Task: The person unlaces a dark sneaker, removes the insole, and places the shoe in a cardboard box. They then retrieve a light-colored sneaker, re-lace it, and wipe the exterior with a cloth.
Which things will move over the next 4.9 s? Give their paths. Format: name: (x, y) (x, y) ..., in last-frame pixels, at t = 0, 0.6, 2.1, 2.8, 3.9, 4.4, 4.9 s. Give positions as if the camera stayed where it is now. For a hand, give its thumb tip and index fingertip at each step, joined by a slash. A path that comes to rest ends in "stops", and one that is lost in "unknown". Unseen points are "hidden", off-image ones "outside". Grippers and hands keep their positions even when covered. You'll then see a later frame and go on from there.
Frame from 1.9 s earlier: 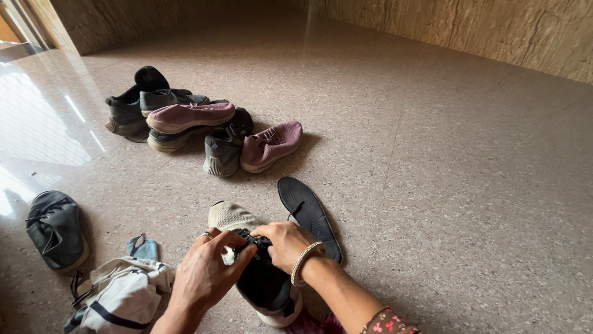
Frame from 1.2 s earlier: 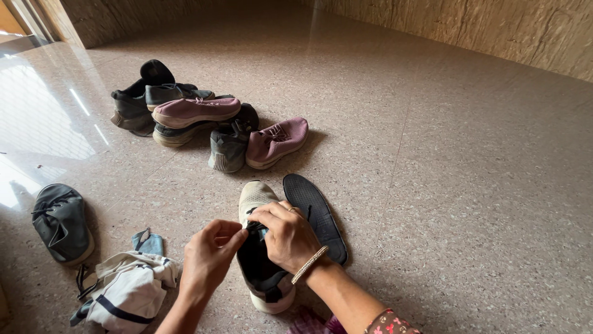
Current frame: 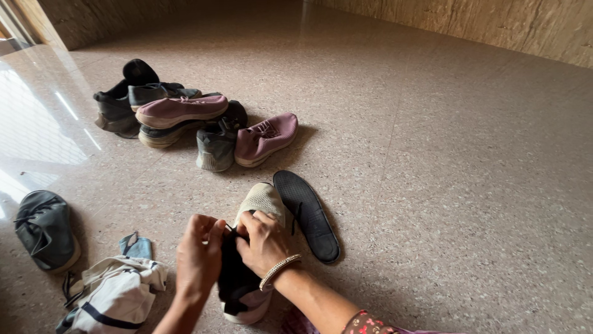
left hand: (223, 221)/(218, 223) (220, 220)/(215, 223) (211, 218)/(214, 211) (220, 230)/(219, 230) (231, 241)/(227, 237) (221, 232)/(219, 241) (212, 230)/(214, 237)
right hand: (240, 239)/(243, 231) (220, 242)/(238, 219) (224, 242)/(235, 234) (230, 248)/(227, 222) (241, 242)/(246, 244) (241, 239)/(246, 237) (236, 250)/(243, 246)

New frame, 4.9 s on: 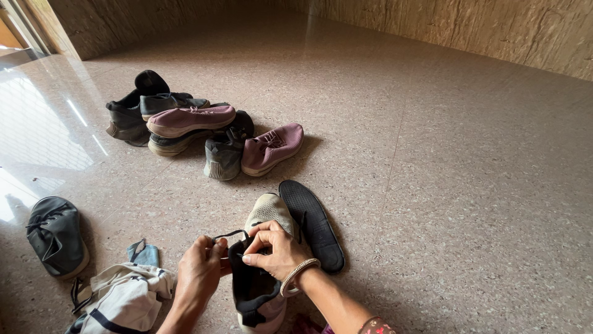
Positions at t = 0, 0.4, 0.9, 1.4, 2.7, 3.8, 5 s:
cream knit sneaker with black lining: (262, 265) (260, 267) (262, 266) (260, 265) (257, 267) (247, 256) (249, 256)
black shoelace: (232, 234) (234, 232) (234, 237) (235, 237) (233, 235) (228, 232) (247, 228)
left hand: (222, 241)/(222, 247) (232, 242)/(232, 246) (228, 242)/(231, 249) (226, 241)/(230, 248) (236, 262)/(223, 223) (220, 251)/(214, 219) (237, 246)/(236, 220)
right hand: (245, 261)/(252, 257) (244, 254)/(241, 241) (244, 259)/(248, 251) (242, 258)/(245, 251) (245, 246)/(254, 244) (245, 221)/(242, 229) (278, 235)/(274, 220)

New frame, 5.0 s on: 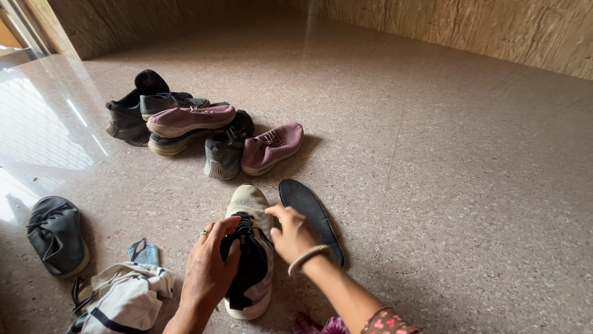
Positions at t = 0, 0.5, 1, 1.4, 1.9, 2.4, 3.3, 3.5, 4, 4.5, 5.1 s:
black shoelace: (246, 225) (247, 224) (234, 225) (230, 223) (240, 218) (236, 221) (239, 225) (240, 225) (239, 225) (239, 224) (243, 217)
left hand: (236, 244)/(235, 218) (245, 254)/(240, 215) (246, 246)/(240, 224) (216, 225)/(224, 221) (210, 235)/(200, 205) (228, 225)/(227, 220) (243, 244)/(244, 238) (247, 245)/(245, 238) (249, 249)/(244, 242) (248, 244)/(244, 238) (257, 248)/(247, 225)
right hand: (278, 233)/(273, 218) (256, 221)/(258, 221) (240, 227)/(236, 226) (245, 225)/(248, 223) (265, 207)/(266, 208) (246, 220)/(247, 216) (262, 245)/(262, 241) (262, 244)/(262, 241) (261, 245)/(264, 242) (259, 244)/(258, 237) (260, 224)/(261, 227)

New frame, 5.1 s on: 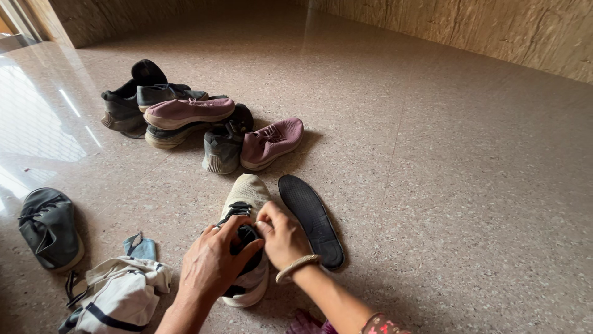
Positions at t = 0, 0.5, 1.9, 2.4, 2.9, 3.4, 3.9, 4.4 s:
black shoelace: (243, 212) (247, 216) (276, 227) (253, 213) stops
left hand: (257, 244)/(247, 221) (250, 246)/(242, 225) (259, 257)/(228, 203) (262, 252)/(252, 204) (253, 239)/(229, 202) (236, 235)/(228, 215) (224, 236)/(220, 225) (220, 243)/(216, 205)
right hand: (260, 220)/(260, 223) (268, 194)/(264, 201) (336, 155)/(339, 159) (258, 229)/(270, 224) (291, 202)/(296, 190) (260, 234)/(261, 208) (276, 225)/(274, 215) (238, 236)/(236, 236)

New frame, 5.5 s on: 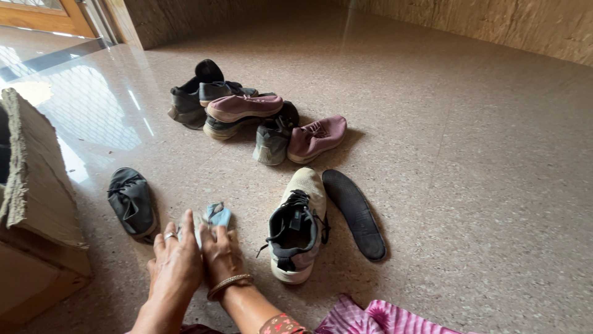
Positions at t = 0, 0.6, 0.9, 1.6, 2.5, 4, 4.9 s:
cream knit sneaker with black lining: (297, 225) (297, 225) (298, 238) (292, 246) (286, 252) (276, 251) (279, 252)
white cloth with navy stripes: (193, 250) (232, 173) (313, 194) (262, 204) (263, 220) (255, 209) (262, 218)
left hand: (193, 244)/(183, 213) (222, 206)/(226, 164) (283, 213)/(306, 190) (239, 213)/(238, 198) (277, 216)/(272, 224) (274, 228)/(268, 212) (266, 225)/(261, 211)
right hand: (205, 250)/(204, 220) (272, 214)/(274, 173) (293, 231)/(294, 220) (293, 250)/(280, 235) (279, 244)/(283, 218) (306, 240)/(299, 226) (313, 239)/(313, 206)

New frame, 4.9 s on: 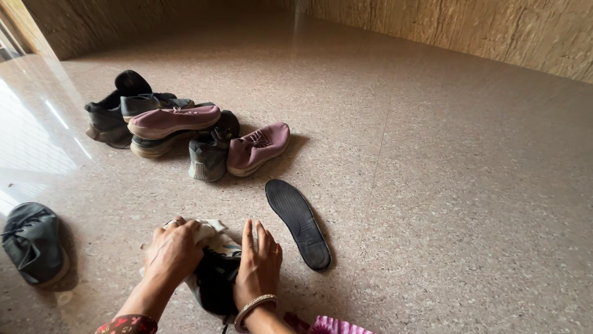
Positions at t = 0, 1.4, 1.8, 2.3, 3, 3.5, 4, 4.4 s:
cream knit sneaker with black lining: (218, 274) (213, 268) (214, 268) (220, 262) (226, 250) (238, 254) stops
white cloth with navy stripes: (196, 238) (188, 254) (197, 233) (184, 227) (204, 271) (230, 226) (228, 218) (227, 200)
left hand: (205, 243)/(200, 229) (189, 257)/(187, 252) (213, 241)/(199, 236) (187, 223)/(178, 215) (221, 271)/(219, 261) (234, 237)/(225, 227) (229, 237)/(222, 217) (227, 220)/(229, 207)
right hand: (257, 253)/(254, 217) (253, 251)/(251, 220) (255, 257)/(249, 220) (245, 252)/(238, 230) (259, 253)/(250, 229) (258, 236)/(259, 210) (266, 237)/(258, 218) (260, 239)/(257, 226)

